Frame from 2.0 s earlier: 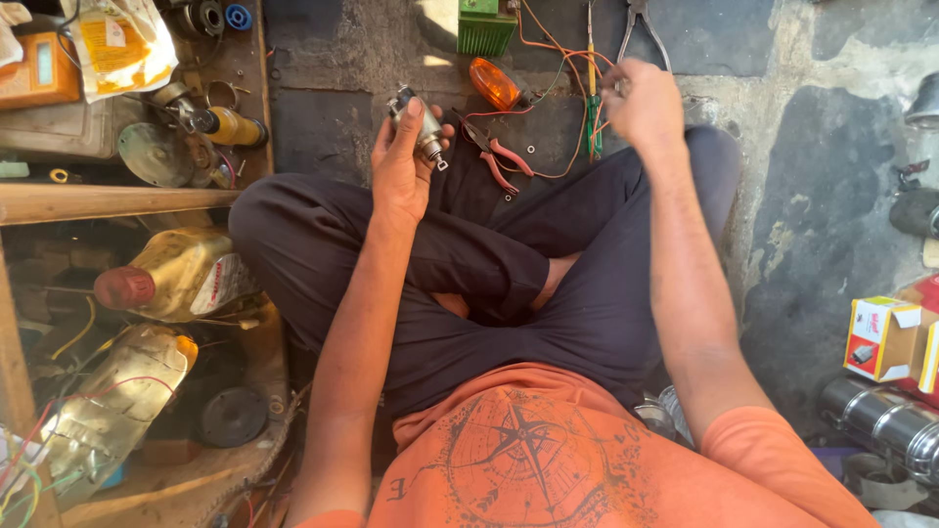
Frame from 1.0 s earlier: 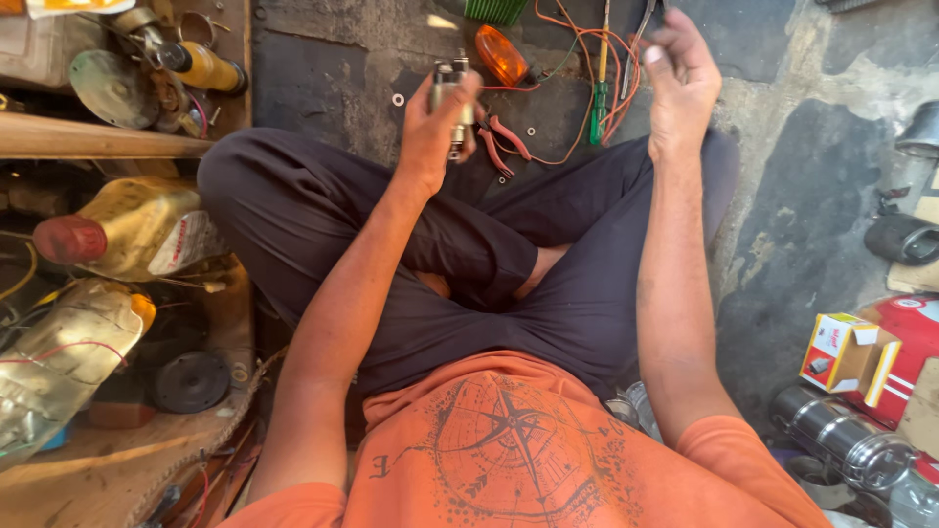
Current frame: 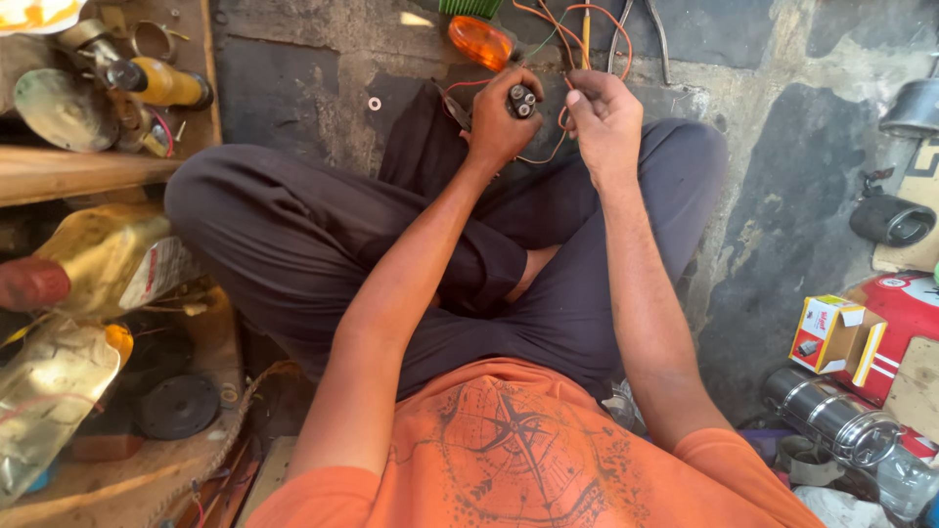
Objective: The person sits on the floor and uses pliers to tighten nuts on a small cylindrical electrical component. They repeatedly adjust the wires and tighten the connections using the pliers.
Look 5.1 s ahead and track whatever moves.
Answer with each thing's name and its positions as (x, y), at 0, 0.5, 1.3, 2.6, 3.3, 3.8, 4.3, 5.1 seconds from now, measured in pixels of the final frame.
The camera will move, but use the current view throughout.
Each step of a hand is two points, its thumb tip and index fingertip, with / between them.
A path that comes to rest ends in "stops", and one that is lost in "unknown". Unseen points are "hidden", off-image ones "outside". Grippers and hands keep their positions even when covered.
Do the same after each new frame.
cylindrical metal electrical component: (521, 101) (517, 111) (447, 100) (508, 120) (516, 123) (503, 116) (519, 140) (409, 110)
reddish-orange wire: (605, 21) outside (732, 139) (628, 100) (554, 169) (636, 158) (669, 169) (590, 199)
left hand: (536, 113)/(531, 94) (530, 120)/(525, 104) (481, 112)/(460, 83) (524, 132)/(521, 99) (539, 136)/(525, 105) (525, 129)/(510, 92) (538, 155)/(548, 128) (424, 94)/(382, 69)
right hand: (573, 94)/(571, 80) (630, 77)/(631, 70) outside (680, 16)/outside (578, 103)/(584, 90) (670, 59)/(662, 64) (637, 88)/(631, 60) (529, 162)/(535, 150)

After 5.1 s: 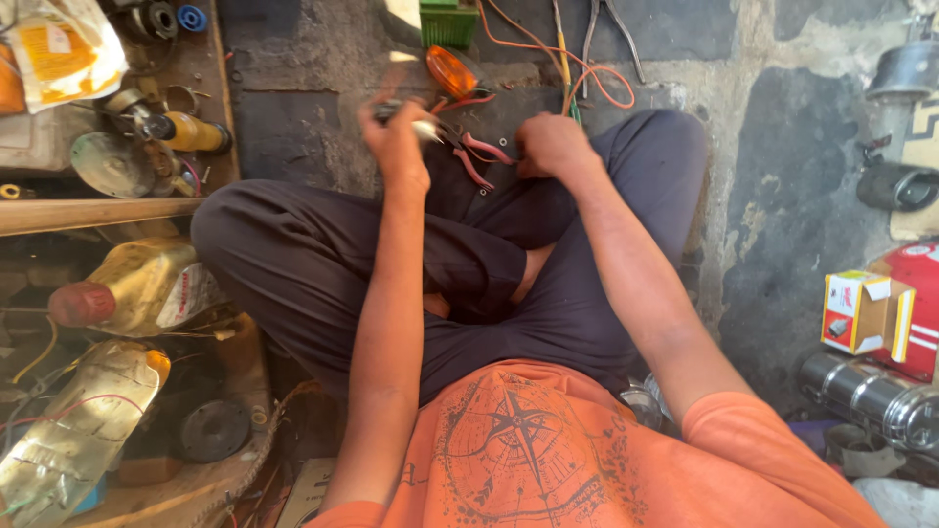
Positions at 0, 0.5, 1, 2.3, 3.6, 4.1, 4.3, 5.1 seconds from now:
cylindrical metal electrical component: (408, 122) (453, 111) (506, 157) (512, 158) (488, 148) (474, 160) (485, 191) (476, 198)
red-handled cutting pliers: (472, 151) (532, 111) (495, 139) stops
pale orange wire: (559, 70) (559, 70) (525, 78) (503, 194) (489, 99) (518, 162) (501, 131) (496, 135)
left hand: (420, 105)/(382, 89) (474, 119)/(413, 49) (510, 123)/(527, 114) (526, 124)/(534, 120) (505, 100)/(504, 117) (493, 98)/(509, 107) (507, 154)/(522, 148) (465, 138)/(484, 149)
right hand: (525, 162)/(529, 151) (589, 84)/(594, 73) (527, 162)/(532, 141) (516, 146)/(517, 153) (528, 150)/(535, 155) (571, 168)/(570, 156) (544, 175)/(549, 164) (520, 186)/(528, 176)

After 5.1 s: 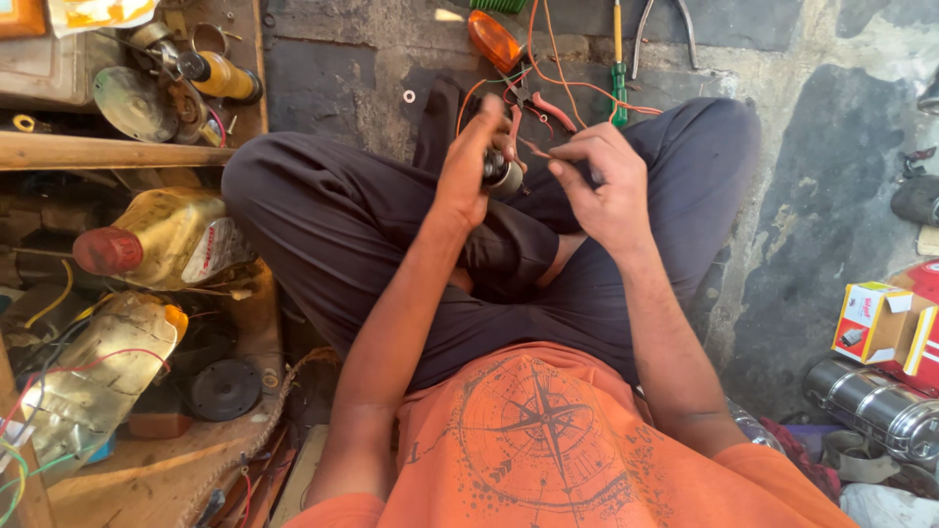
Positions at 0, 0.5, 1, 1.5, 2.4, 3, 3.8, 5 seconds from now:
cylindrical metal electrical component: (499, 173) (519, 157) (530, 159) (533, 160) (526, 170) (539, 183) (536, 175) (543, 192)
pale orange wire: (566, 88) (572, 97) (544, 136) (541, 106) (553, 109) (551, 109) (576, 117) (590, 128)
left hand: (492, 108)/(511, 121) (551, 179)/(543, 141) (544, 164)/(527, 128) (550, 167)/(543, 128) (552, 171)/(546, 155) (561, 183)/(555, 165) (550, 176)/(562, 159) (558, 196)/(554, 180)
right hand: (549, 162)/(560, 152) (582, 170)/(585, 164) (570, 166)/(568, 171) (559, 173)/(551, 175) (562, 169)/(568, 163) (575, 170)/(577, 165) (563, 185)/(567, 177) (580, 196)/(590, 189)

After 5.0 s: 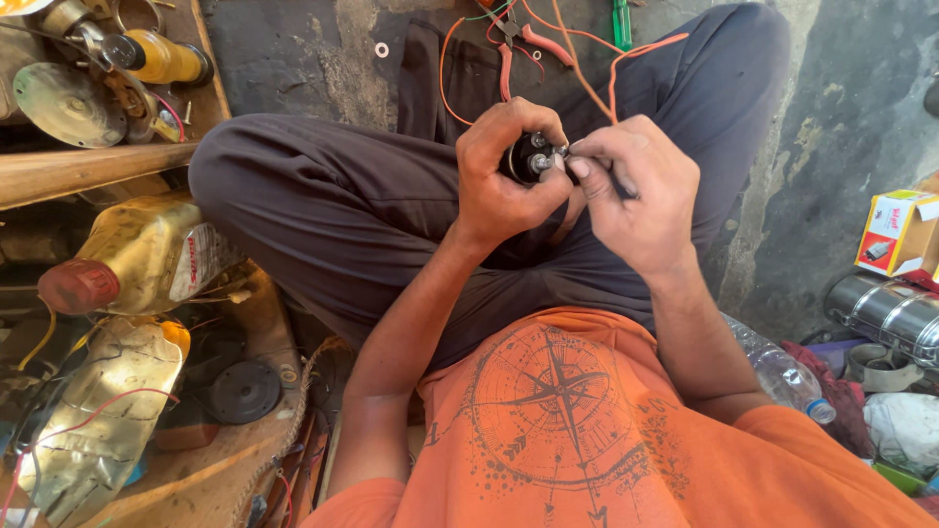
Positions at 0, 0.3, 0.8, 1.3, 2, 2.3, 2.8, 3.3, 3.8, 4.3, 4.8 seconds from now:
cylindrical metal electrical component: (534, 157) (539, 162) (539, 162) (468, 116) (470, 102) (472, 98) (490, 107) (501, 112) (510, 112) (513, 114) (518, 119)
pale orange wire: (581, 76) (545, 80) (557, 83) (532, 60) (531, 57) (533, 60) (535, 16) (536, 17) (538, 21) (540, 25) (537, 34)
left hand: (552, 160)/(546, 142) (555, 165)/(555, 133) (554, 168)/(557, 141) (464, 72)/(470, 66) (476, 81)/(484, 70) (482, 84)/(488, 69) (506, 100)/(498, 79) (515, 110)/(503, 82) (523, 118)/(514, 76) (521, 122)/(520, 82) (524, 122)/(524, 84)

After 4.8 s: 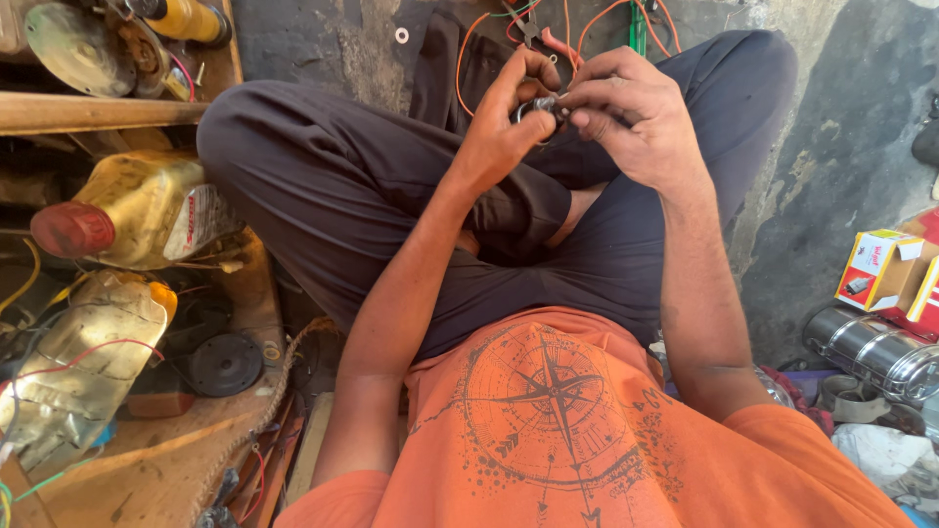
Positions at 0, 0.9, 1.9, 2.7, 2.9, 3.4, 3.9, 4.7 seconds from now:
cylindrical metal electrical component: (540, 116) (539, 122) (543, 125) (547, 124) (544, 128) (544, 127) (555, 160) (539, 121)
pale orange wire: (568, 32) (569, 39) (561, 26) (561, 27) (560, 28) (563, 27) (545, 48) (568, 64)
left hand: (546, 119)/(549, 81) (548, 120)/(555, 96) (547, 125)/(557, 97) (549, 126)/(557, 98) (548, 127)/(557, 98) (554, 142)/(561, 103) (572, 194)/(582, 128) (572, 139)/(560, 106)
right hand: (574, 110)/(567, 99) (568, 124)/(568, 106) (564, 130)/(572, 108) (573, 135)/(575, 108) (569, 135)/(576, 109) (571, 136)/(575, 108) (583, 180)/(582, 155) outside

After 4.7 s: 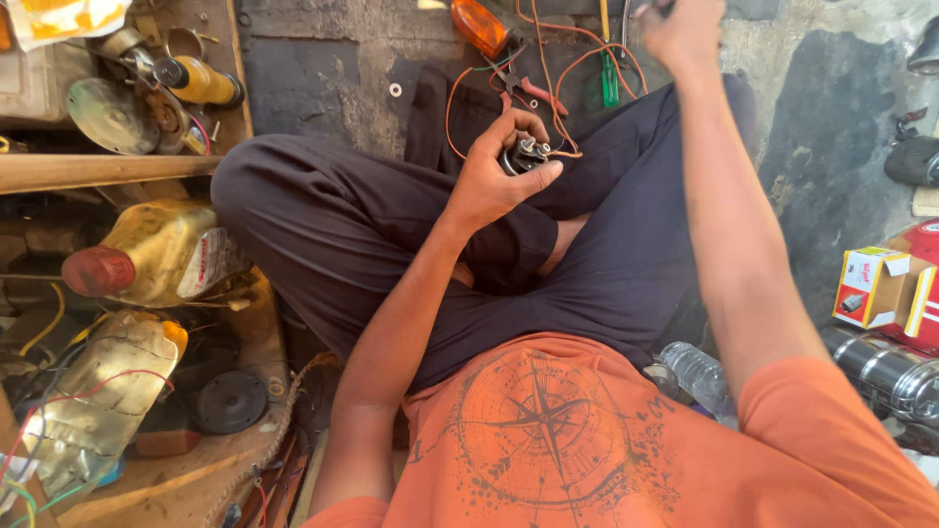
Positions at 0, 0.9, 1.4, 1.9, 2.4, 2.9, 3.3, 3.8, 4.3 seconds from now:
cylindrical metal electrical component: (524, 155) (522, 163) (521, 174) (523, 181) (533, 179) (481, 119) (511, 99) (533, 105) (512, 84)
silver metal pliers: (646, 12) outside (605, 180) (580, 193) (589, 198) (715, 20) outside outside outside
reddish-orange wire: (605, 44) (660, 73) (614, 8) stops
pale orange wire: (553, 103) (550, 106) (538, 98) (531, 95) (531, 87) (563, 59) stops
left hand: (555, 170)/(543, 141) (545, 174)/(539, 158) (538, 194)/(537, 174) (541, 206)/(541, 183) (549, 192)/(544, 166) (517, 125)/(506, 105) (539, 120)/(515, 75) (553, 124)/(531, 79) (540, 104)/(526, 61)
right hand: (639, 7)/(662, 3) (935, 5)/outside (711, 162)/(668, 141) (697, 157)/(669, 131) (704, 175)/(661, 151) (762, 73)/(737, 46) (668, 34)/outside (638, 26)/(643, 23) (616, 73)/(619, 67)

